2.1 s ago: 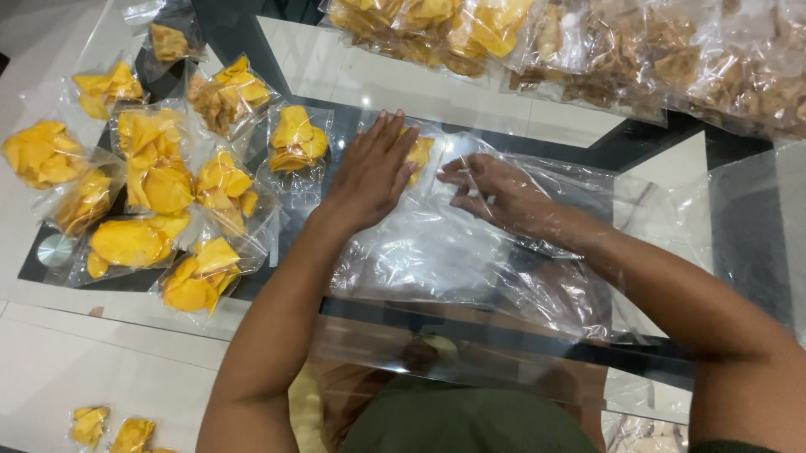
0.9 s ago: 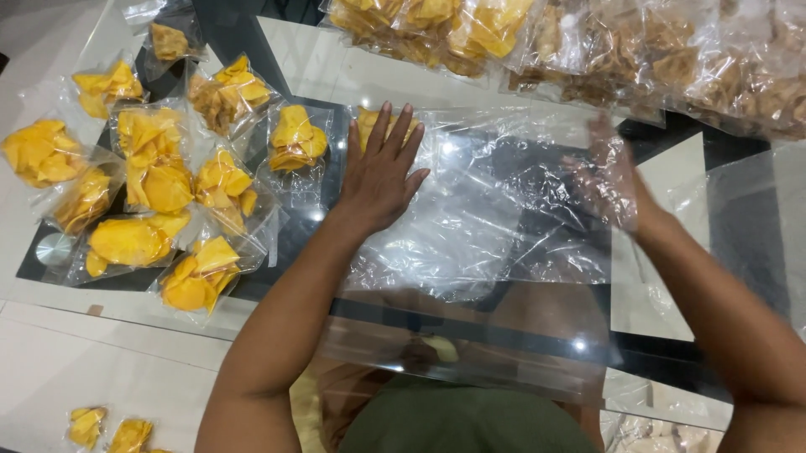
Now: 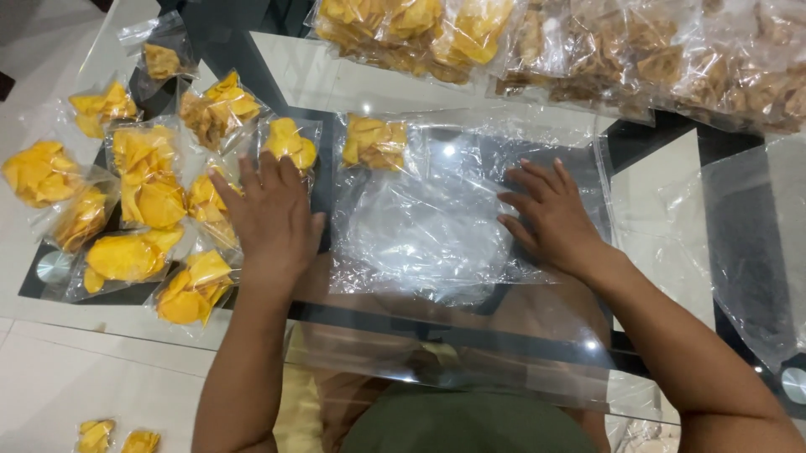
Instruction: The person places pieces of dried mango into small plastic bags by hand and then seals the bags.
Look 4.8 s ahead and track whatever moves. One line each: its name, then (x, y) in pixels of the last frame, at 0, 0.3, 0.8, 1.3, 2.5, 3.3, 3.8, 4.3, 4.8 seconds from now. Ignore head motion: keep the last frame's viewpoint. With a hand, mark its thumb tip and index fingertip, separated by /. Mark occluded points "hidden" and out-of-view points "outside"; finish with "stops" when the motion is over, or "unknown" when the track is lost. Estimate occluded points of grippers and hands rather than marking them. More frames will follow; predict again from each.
small packet of round dried mango slices: (290, 146) (285, 140) (429, 182) (498, 225) (488, 240) (484, 250) (481, 256) stops
left hand: (319, 222)/(284, 164) (282, 177)/(280, 176) (411, 165)/(426, 157) (495, 195)/(474, 131) (484, 211)/(484, 201) (480, 199)/(488, 187) (478, 196)/(490, 182) (468, 198)/(486, 192) (482, 201)/(475, 189)
right hand: (499, 218)/(500, 197) (497, 220)/(498, 198) (502, 234)/(507, 179) (510, 217)/(507, 189) (496, 211)/(498, 205) (508, 194)/(506, 178) (513, 201)/(508, 185) (518, 205)/(507, 195) (512, 211)/(499, 204)

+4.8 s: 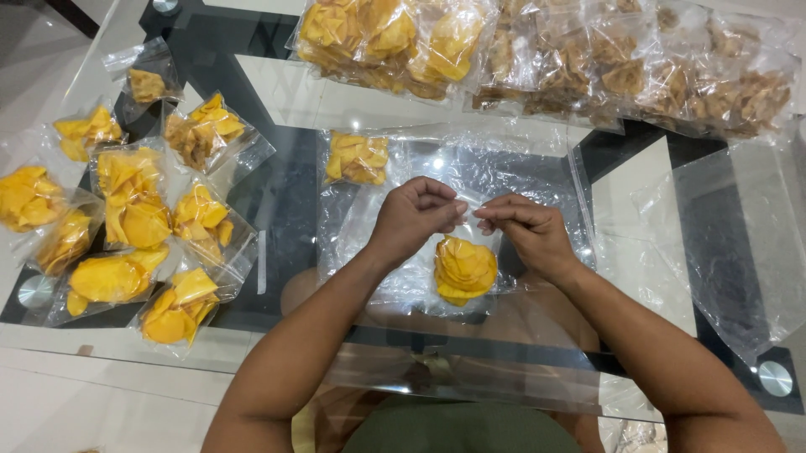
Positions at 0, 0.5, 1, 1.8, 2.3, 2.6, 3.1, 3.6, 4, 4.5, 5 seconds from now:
small packet of round dried mango slices: (465, 268) (466, 264) (466, 269) (467, 257) (470, 251) (468, 252) (466, 250) (466, 239) (468, 227) (465, 227) (463, 233)
left hand: (462, 209)/(455, 197) (464, 212)/(464, 206) (462, 217)/(466, 209) (447, 212)/(466, 201) (455, 210)/(466, 189) (461, 210)/(463, 202) (459, 212)/(464, 200) (464, 211)/(466, 190) (477, 234)/(473, 214) (471, 233)/(468, 210) (470, 196)/(472, 210)
right hand: (492, 217)/(479, 211) (497, 213)/(483, 203) (485, 218)/(480, 205) (493, 216)/(486, 203) (495, 214)/(489, 202) (492, 215)/(486, 206) (499, 205)/(491, 191) (495, 210)/(491, 197) (499, 209)/(498, 188) (492, 215)/(486, 198) (489, 222)/(482, 207)

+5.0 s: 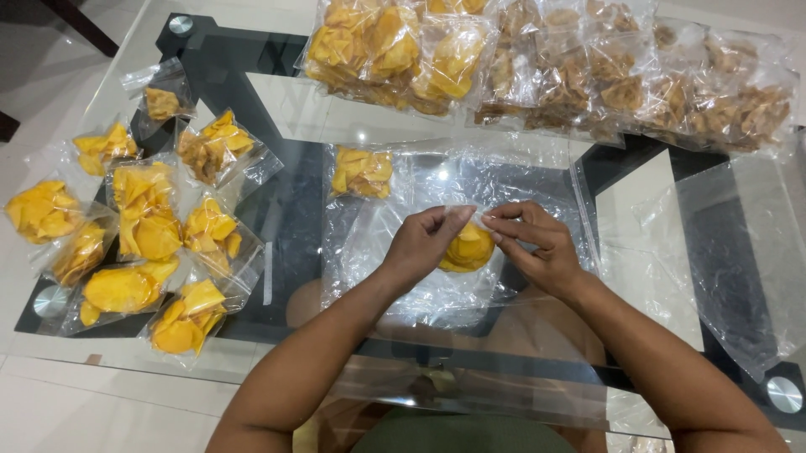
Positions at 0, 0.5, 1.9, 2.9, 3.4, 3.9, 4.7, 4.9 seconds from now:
small packet of round dried mango slices: (466, 244) (462, 214) (501, 187) (600, 160) (600, 201) (582, 224) (464, 235) (457, 236)
left hand: (473, 208)/(475, 222) (459, 212)/(459, 183) (484, 239)/(498, 197) (466, 235)/(462, 209) (481, 260)/(470, 210) (486, 262)/(473, 208) (516, 295)/(531, 277) (523, 303)/(550, 292)
right hand: (492, 234)/(484, 219) (510, 224)/(508, 206) (535, 190)/(536, 179) (630, 157)/(640, 154) (634, 185)/(637, 190) (623, 214)/(619, 217) (514, 242)/(510, 240) (502, 243)/(499, 234)

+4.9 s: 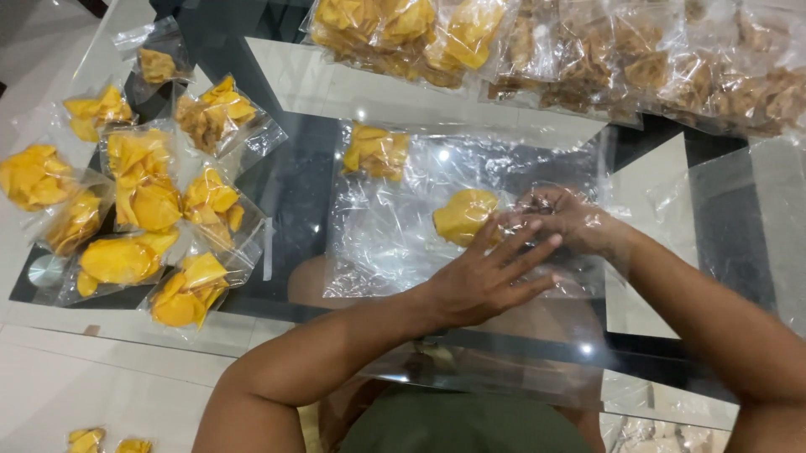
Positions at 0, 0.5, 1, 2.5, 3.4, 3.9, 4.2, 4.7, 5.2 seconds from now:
large clear plastic bag: (472, 211) (493, 233) (485, 235) (489, 232) (487, 221) (477, 191) (476, 189) stops
small squarish packet of dried mango: (375, 152) (394, 162) (384, 150) (407, 148) (393, 138) (376, 129) stops
small packet of round dried mango slices: (466, 216) (412, 225) hidden (403, 213) (398, 201) (394, 191) (363, 188) stops
small packet of angular dried mango slices: (225, 104) (225, 104) (225, 104) (225, 104) (225, 104) (225, 104) (225, 104) (217, 102) (239, 115)
left hand: (533, 286)/(562, 275) (545, 315)/(581, 313) (460, 184)/(468, 160) (429, 178)/(407, 136) (430, 203)/(415, 151) (422, 179)/(405, 132) (424, 178)/(407, 129) (277, 155)/(252, 115) (267, 100)/(263, 95)
right hand: (513, 224)/(510, 215) (455, 225)/(455, 222) (448, 218)/(447, 217) (432, 244)/(421, 218) (466, 225)/(470, 162) (681, 79)/(597, 92) (603, 124)/(617, 92) (602, 110)/(618, 99) (599, 106)/(608, 88)

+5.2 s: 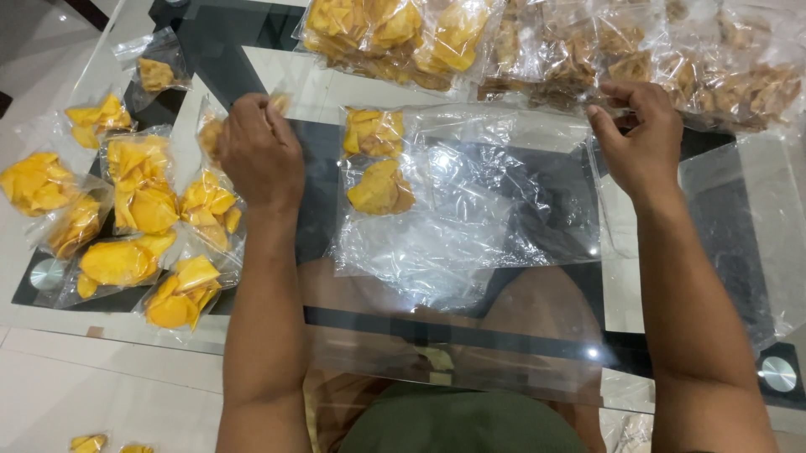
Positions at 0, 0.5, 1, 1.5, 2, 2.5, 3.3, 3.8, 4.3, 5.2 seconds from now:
small packet of angular dried mango slices: (242, 122) (460, 195) (457, 221) (452, 219) (457, 229) (452, 232) stops
left hand: (268, 107)/(264, 102) (416, 168)/(414, 162) (456, 179)/(426, 134) (458, 190)/(457, 186) (451, 186)/(457, 184) (447, 191)/(452, 180) (437, 180)/(451, 165) (426, 178)/(443, 173) (448, 185)/(445, 176) (433, 184)/(446, 174)
right hand: (592, 107)/(601, 89) (491, 198)/(493, 148) (461, 206)/(465, 194) (466, 193)/(468, 182) (473, 187)/(473, 176) (480, 177)/(475, 174) (489, 179)/(481, 164) (488, 184)/(477, 173) (481, 189)/(478, 170) (482, 187)/(478, 171)

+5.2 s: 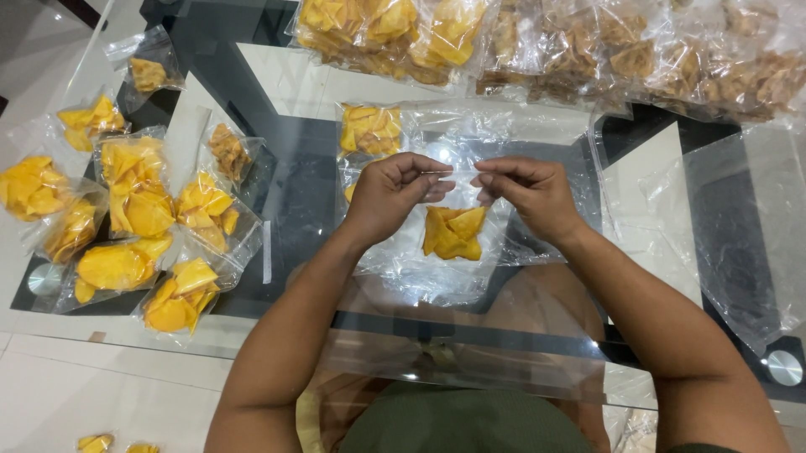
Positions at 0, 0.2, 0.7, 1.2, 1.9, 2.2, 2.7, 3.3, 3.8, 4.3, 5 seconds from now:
small packet of angular dried mango slices: (453, 232) (456, 229) (456, 226) (455, 226) (458, 220) (459, 218) (459, 212) (460, 208) (458, 207) (455, 204) (453, 187)
right hand: (484, 180)/(479, 163) (484, 179)/(478, 165) (486, 178)/(475, 169) (483, 185)/(473, 171) (484, 176)/(479, 160) (484, 176)/(480, 161) (484, 177)/(474, 168) (488, 173)/(475, 169) (483, 176)/(475, 156) (483, 180)/(480, 164) (491, 176)/(495, 147)

